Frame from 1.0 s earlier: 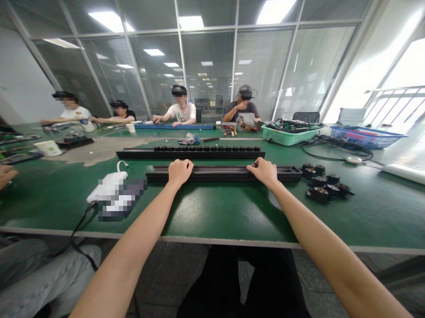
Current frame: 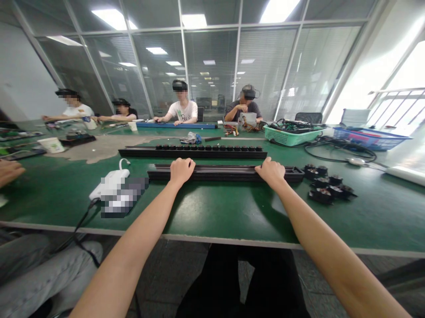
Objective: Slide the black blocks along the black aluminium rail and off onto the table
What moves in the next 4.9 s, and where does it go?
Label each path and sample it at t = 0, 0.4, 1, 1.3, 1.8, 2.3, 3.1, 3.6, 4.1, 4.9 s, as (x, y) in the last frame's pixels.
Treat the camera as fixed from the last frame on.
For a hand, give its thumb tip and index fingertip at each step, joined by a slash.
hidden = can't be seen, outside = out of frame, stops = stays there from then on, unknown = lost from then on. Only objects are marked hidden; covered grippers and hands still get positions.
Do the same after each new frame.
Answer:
small black block: (265, 166) (265, 164) (269, 166) (275, 166) (278, 166) (281, 166) (289, 165) (296, 165) (301, 166) (305, 168)
right hand: (260, 166)/(267, 164) (260, 167)/(265, 164) (263, 166)/(267, 167) (269, 167)/(273, 167) (272, 166)/(276, 167) (274, 166)/(280, 167) (282, 166)/(288, 168) (288, 167)/(294, 167) (293, 167)/(300, 167) (297, 167)/(309, 165)

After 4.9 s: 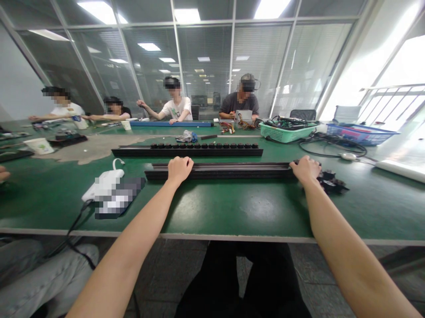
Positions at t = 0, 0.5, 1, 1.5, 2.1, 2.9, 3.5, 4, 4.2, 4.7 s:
small black block: hidden hidden hidden hidden (188, 164) (188, 163) (188, 164) (191, 164) (195, 164) (200, 163)
left hand: (190, 160)/(188, 164) (190, 161)/(189, 165) (190, 160)/(189, 165) (191, 160)/(189, 165) (182, 156)/(183, 162) (180, 158)/(181, 165) stops
right hand: (292, 163)/(303, 161) (305, 162)/(314, 160) (317, 164)/(320, 160) (266, 157)/(266, 149) (186, 166)/(184, 162) (184, 165)/(186, 166) (185, 168)/(186, 165) (188, 169)/(190, 167) (191, 169)/(193, 167) (197, 169)/(197, 166)

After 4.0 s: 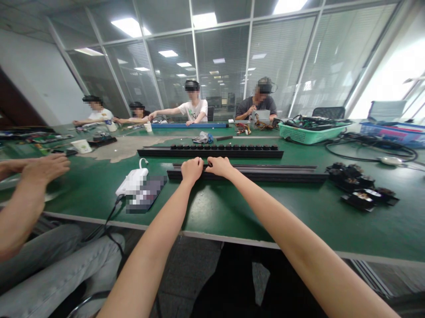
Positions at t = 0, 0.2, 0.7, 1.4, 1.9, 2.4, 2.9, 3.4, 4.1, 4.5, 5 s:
small black block: (211, 164) (213, 164) (219, 164) (227, 164) (232, 164) (239, 164) (248, 164) (256, 163) (270, 164) (275, 163) (287, 164)
right hand: (207, 169)/(209, 167) (210, 169)/(212, 167) (215, 169)/(216, 167) (223, 169)/(222, 166) (228, 169)/(227, 166) (235, 169)/(233, 167) (245, 170)/(243, 167) (253, 170)/(250, 167) (268, 170)/(265, 167) (273, 169)/(270, 167) (283, 169)/(281, 167)

